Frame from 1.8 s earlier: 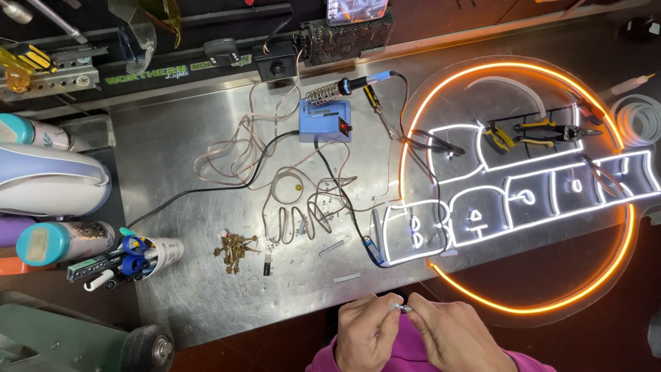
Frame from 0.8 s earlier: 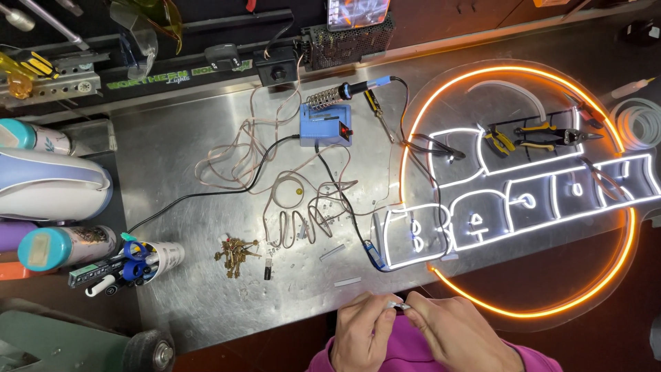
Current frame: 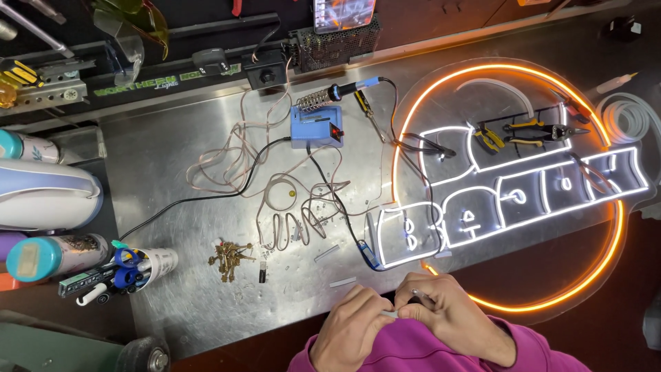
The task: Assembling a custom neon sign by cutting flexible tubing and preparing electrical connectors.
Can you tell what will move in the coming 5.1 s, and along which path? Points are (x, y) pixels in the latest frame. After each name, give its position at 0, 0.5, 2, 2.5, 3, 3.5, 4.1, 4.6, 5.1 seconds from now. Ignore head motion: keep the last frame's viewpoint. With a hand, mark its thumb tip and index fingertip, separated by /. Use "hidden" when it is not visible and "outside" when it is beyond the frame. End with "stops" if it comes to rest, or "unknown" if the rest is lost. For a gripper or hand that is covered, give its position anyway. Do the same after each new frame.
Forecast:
short white neon tubing piece: (388, 314) (411, 336) (388, 304) (389, 311) (391, 319) (396, 319) (399, 320) (400, 322) (406, 324)
small metal cutter blade: (418, 296) (405, 289) (405, 305) (400, 312) (401, 318) (408, 318) (408, 319) (412, 321) (418, 323)
left hand: (390, 320)/(391, 311) (408, 339)/(420, 326) (394, 308)/(386, 295) (395, 315)/(389, 306) (402, 323)/(395, 312) (407, 325)/(397, 312) (410, 323)/(400, 310) (412, 325)/(402, 313) (416, 332)/(404, 316)
right hand: (394, 315)/(400, 318) (414, 336)/(416, 333) (430, 318)/(407, 302) (429, 323)/(406, 313) (421, 328)/(408, 322) (430, 328)/(414, 320) (425, 329)/(412, 319) (433, 330)/(418, 323) (443, 334)/(423, 323)

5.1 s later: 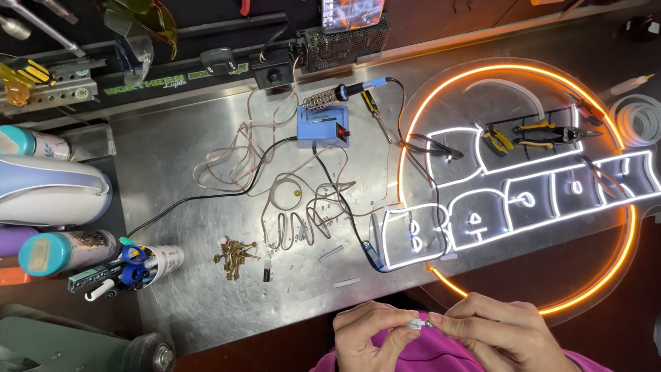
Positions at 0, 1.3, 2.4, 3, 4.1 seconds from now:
short white neon tubing piece: (415, 324) (383, 332) (343, 305) (366, 304) (380, 303)
small metal cutter blade: (428, 323) (408, 305) (382, 286) (392, 287) (393, 307)
left hand: (425, 332)/(414, 316) (390, 328)/(387, 323) (356, 306)/(336, 284) (371, 307)/(380, 318) (381, 307)/(389, 307)
right hand: (452, 335)/(433, 324) (391, 320)/(396, 321) (364, 316)/(359, 311) (396, 297)/(386, 290) (398, 315)/(408, 316)

